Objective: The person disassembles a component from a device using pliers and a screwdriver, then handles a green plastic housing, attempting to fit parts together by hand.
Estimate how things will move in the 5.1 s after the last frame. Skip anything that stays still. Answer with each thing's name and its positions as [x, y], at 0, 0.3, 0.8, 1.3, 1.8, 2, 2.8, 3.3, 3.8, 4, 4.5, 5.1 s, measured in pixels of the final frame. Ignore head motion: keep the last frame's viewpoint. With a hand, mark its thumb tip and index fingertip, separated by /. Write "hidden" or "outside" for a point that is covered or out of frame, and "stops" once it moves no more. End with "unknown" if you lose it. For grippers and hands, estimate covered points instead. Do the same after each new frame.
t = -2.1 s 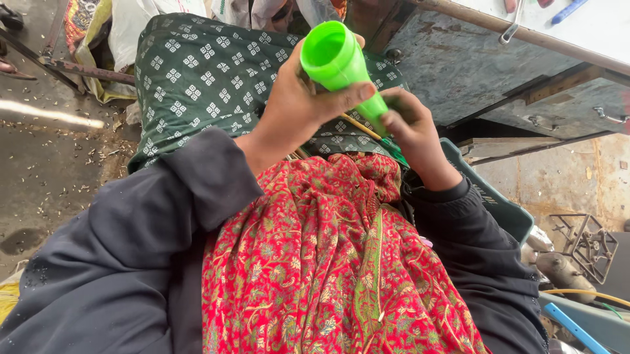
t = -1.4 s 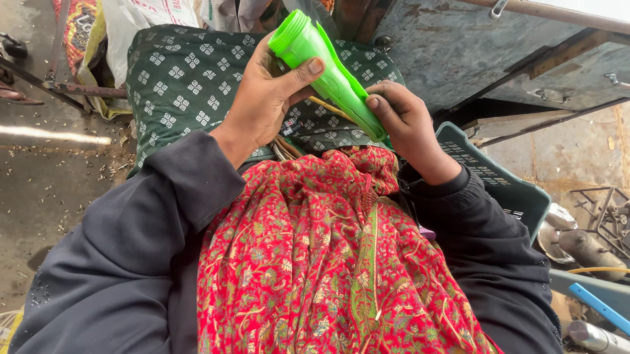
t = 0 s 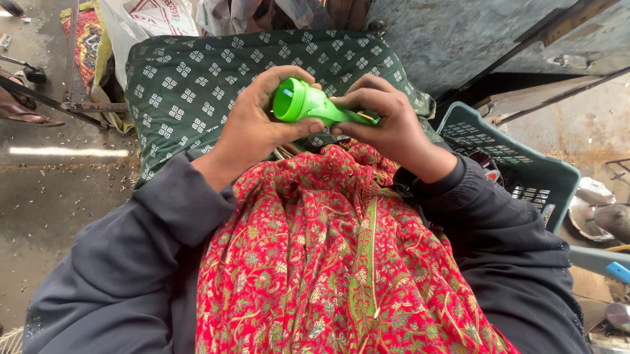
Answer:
green plastic flashlight housing: [320, 106] [311, 107] [312, 110] [313, 108] [298, 119] [313, 135] [288, 118] [303, 138] [303, 143] [313, 144] [309, 154] [310, 152]
left hand: [319, 126]/[310, 80] [310, 126]/[302, 85] [306, 127]/[298, 83] [304, 132]/[293, 87] [307, 140]/[290, 90] [316, 153]/[307, 108] [309, 138]/[295, 91] [315, 157]/[313, 108] [310, 164]/[322, 111] [313, 164]/[321, 110] [319, 179]/[330, 125] [324, 178]/[333, 124]
right hand: [334, 130]/[335, 100] [334, 117]/[325, 101] [332, 123]/[328, 105] [340, 112]/[331, 97] [324, 144]/[321, 98] [315, 150]/[312, 103] [313, 159]/[307, 107] [305, 155]/[301, 142] [327, 151]/[320, 138] [309, 157]/[314, 147] [322, 159]/[322, 150] [327, 154]/[328, 150]

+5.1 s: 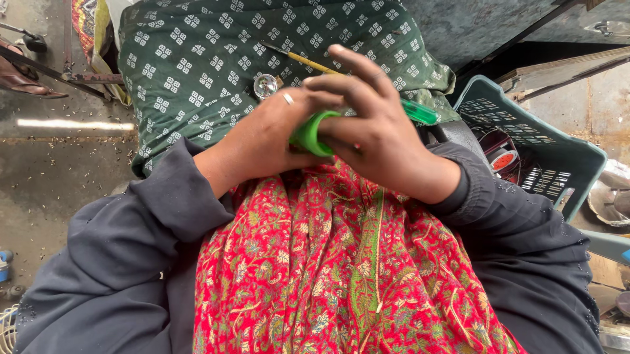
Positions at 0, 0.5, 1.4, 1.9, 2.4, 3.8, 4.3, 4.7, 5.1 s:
green plastic flashlight housing: [310, 133] [310, 115] [322, 84] [216, 42] outside outside outside outside outside
left hand: [325, 161]/[334, 102] [306, 143]/[301, 101] [316, 118]/[311, 76] [186, 33]/outside outside outside outside outside outside
right hand: [329, 135]/[329, 131] [359, 106]/[348, 98] [326, 109]/[324, 82] [365, 101]/[368, 78] outside outside outside outside outside

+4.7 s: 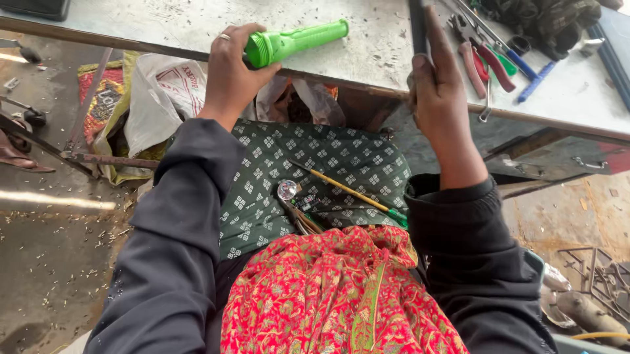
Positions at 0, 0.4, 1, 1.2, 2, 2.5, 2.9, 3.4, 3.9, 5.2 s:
green plastic flashlight housing: [296, 41] [295, 48] [298, 190] [301, 203] [321, 214] [315, 194] [320, 216] [294, 201] [292, 199] [317, 203]
dark metal-handled hammer: [418, 26] [397, 31] [416, 119] hidden hidden hidden hidden hidden hidden hidden
left hand: [276, 62]/[260, 29] [275, 74]/[258, 37] [290, 204]/[288, 170] [297, 220]/[290, 186] [303, 242]/[292, 212] [302, 233]/[286, 201] [280, 202]/[317, 212] [271, 212]/[294, 190] [270, 213]/[293, 191] [311, 242]/[300, 212]
right hand: [411, 69]/[422, 30] [399, 61]/[410, 25] [311, 214]/[312, 183] [313, 218]/[312, 196] [403, 163]/[397, 160] [384, 174]/[378, 167] [350, 218]/[341, 212] [376, 253]/[368, 244] [371, 243]/[364, 232] [324, 220]/[320, 192]

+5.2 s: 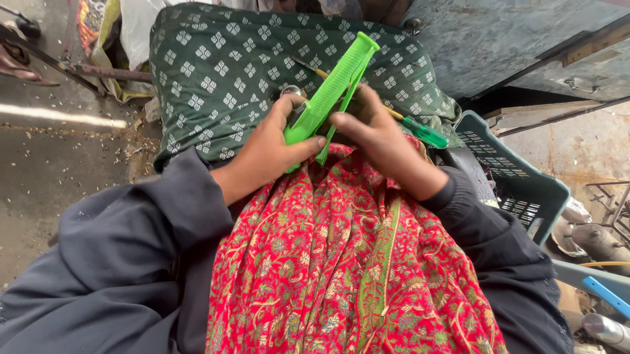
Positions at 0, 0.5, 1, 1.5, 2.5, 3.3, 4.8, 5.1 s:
green plastic flashlight housing: [330, 96] [290, 119] [314, 65] [293, 68] [313, 139] [321, 71] [325, 102] [279, 73]
left hand: [323, 140]/[310, 108] [281, 136]/[292, 104] [299, 125]/[293, 71] [293, 96]/[293, 75] [310, 127]/[317, 135] [316, 110]/[303, 75] [314, 107]/[321, 109] [267, 71]/[283, 82]
right hand: [338, 116]/[333, 86] [372, 120]/[358, 91] [377, 96]/[376, 59] [362, 98]/[355, 62] [342, 127]/[332, 112] [337, 74]/[371, 31] [364, 95]/[374, 86] [354, 99]/[356, 86]

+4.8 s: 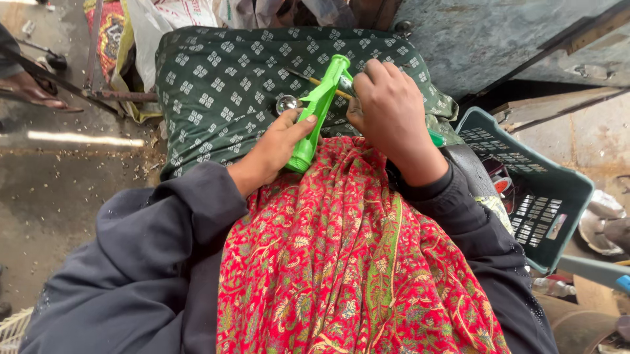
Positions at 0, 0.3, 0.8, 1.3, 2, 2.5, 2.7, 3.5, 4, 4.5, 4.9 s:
green plastic flashlight housing: [319, 110] [274, 87] [294, 108] [333, 141] [307, 120] [280, 109] [270, 100] [244, 83] [258, 103] [251, 134] [261, 137]
long screwdriver with yellow shaft and green handle: [351, 98] [351, 98] [351, 98] [351, 98] [351, 98] [358, 108] [358, 108] [335, 81] [355, 88] [394, 108] [398, 138]
left hand: [308, 116]/[316, 118] [262, 85]/[278, 94] [283, 97]/[303, 111] [318, 149]/[337, 148] [296, 120]/[314, 129] [264, 101]/[291, 117] [254, 94]/[283, 106] [228, 78]/[262, 93] [253, 94]/[262, 98] [232, 123]/[270, 130] [248, 138]/[279, 137]
right hand: [354, 101]/[361, 92] [342, 105]/[342, 93] [322, 105]/[335, 65] [455, 38]/[432, 45] [345, 124]/[346, 120] [394, 108]/[392, 99] [402, 117]/[400, 108] [408, 128]/[396, 96] [424, 122]/[410, 95] [452, 129]/[444, 118] [463, 153]/[451, 144]

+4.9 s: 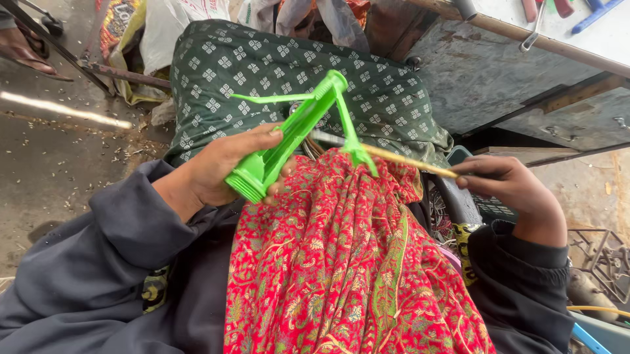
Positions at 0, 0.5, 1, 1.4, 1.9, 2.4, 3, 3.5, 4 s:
green plastic flashlight housing: [290, 136] [285, 119] [274, 108] [255, 89] [292, 112] [312, 146] [320, 167] [323, 169] [322, 185]
long screwdriver with yellow shaft and green handle: [406, 160] [400, 146] [373, 139] [377, 137] [376, 126] [384, 136] stops
left hand: [279, 134]/[306, 139] [275, 130]/[288, 120] [257, 114]/[279, 107] [235, 92]/[272, 85] [279, 121]/[295, 117] [299, 152]/[312, 141] [306, 166]/[314, 177] [335, 174]/[331, 166] [319, 176]/[323, 172]
right hand: [464, 184]/[453, 175] [455, 178]/[449, 160] [420, 172]/[415, 156] [429, 172]/[424, 157] [408, 131]/[403, 122] [329, 158]/[322, 144] [328, 196]/[336, 187] [336, 204]/[340, 201] [335, 240]/[338, 230]

